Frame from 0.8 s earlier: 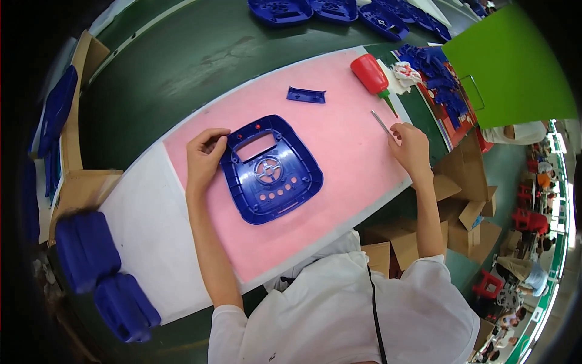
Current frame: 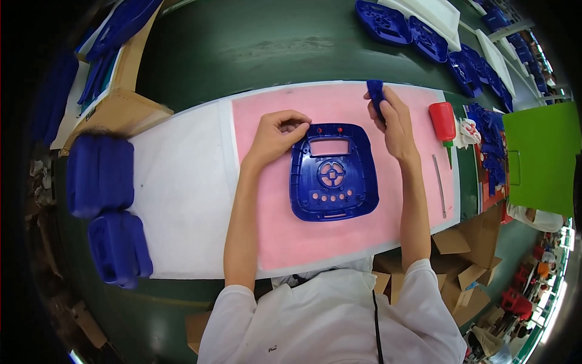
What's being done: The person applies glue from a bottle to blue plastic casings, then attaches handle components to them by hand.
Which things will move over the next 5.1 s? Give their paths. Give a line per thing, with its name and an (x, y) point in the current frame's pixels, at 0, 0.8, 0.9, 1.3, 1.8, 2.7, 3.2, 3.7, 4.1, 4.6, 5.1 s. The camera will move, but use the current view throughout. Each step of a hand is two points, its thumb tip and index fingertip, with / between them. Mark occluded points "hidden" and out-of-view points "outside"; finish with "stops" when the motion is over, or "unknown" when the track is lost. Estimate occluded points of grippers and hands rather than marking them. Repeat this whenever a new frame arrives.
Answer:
blue plastic casing: (333, 172) (332, 176) (332, 176) (331, 176) (327, 176) (335, 12) stops
blue plastic handle piece: (376, 98) (319, 132) (318, 132) (317, 133) (316, 133) hidden hidden hidden hidden hidden hidden
blue plastic casing: (115, 248) (115, 248) (115, 248) (115, 248) (115, 248) (115, 248) (116, 248) (115, 267) (244, 250) (339, 171) (327, 165)
red glue bottle with green nozzle: (443, 124) (443, 124) (443, 124) (443, 124) (443, 124) (443, 124) (437, 117) (436, 115) (434, 114) (436, 121) (436, 119)
left hand: (307, 126)/(309, 121) (309, 134)/(312, 123) (311, 137)/(313, 125) (310, 139)/(313, 127) (309, 139)/(312, 118) (120, 244)/(115, 235) (127, 273)/(107, 262) (134, 302)/(108, 298) (199, 227)/(206, 213) (348, 133)/(345, 110) (302, 135)/(304, 127)
right hand: (378, 103)/(368, 102) (334, 141)/(332, 125) (334, 141)/(332, 126) (335, 140)/(328, 125) (330, 152)/(333, 110) (365, 105)/(363, 125) (432, 122)/(446, 121) (423, 117)/(438, 116) (419, 114)/(433, 116) (422, 110)/(434, 121) (501, 63)/(500, 67)

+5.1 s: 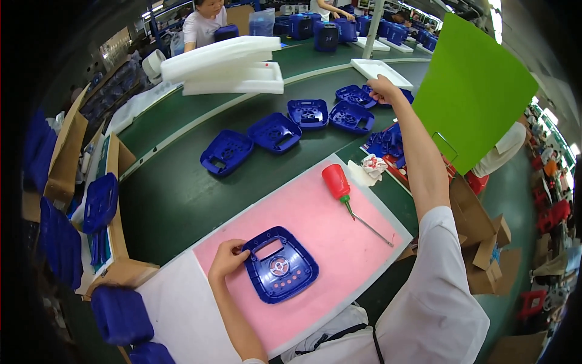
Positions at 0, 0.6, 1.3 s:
blue plastic casing: (279, 265) (265, 254) (261, 255)
left hand: (249, 253)/(249, 247) (233, 230)/(233, 227) (230, 231)/(231, 227)
right hand: (365, 84)/(369, 86) (416, 236)/(411, 232) (390, 156)/(383, 154)

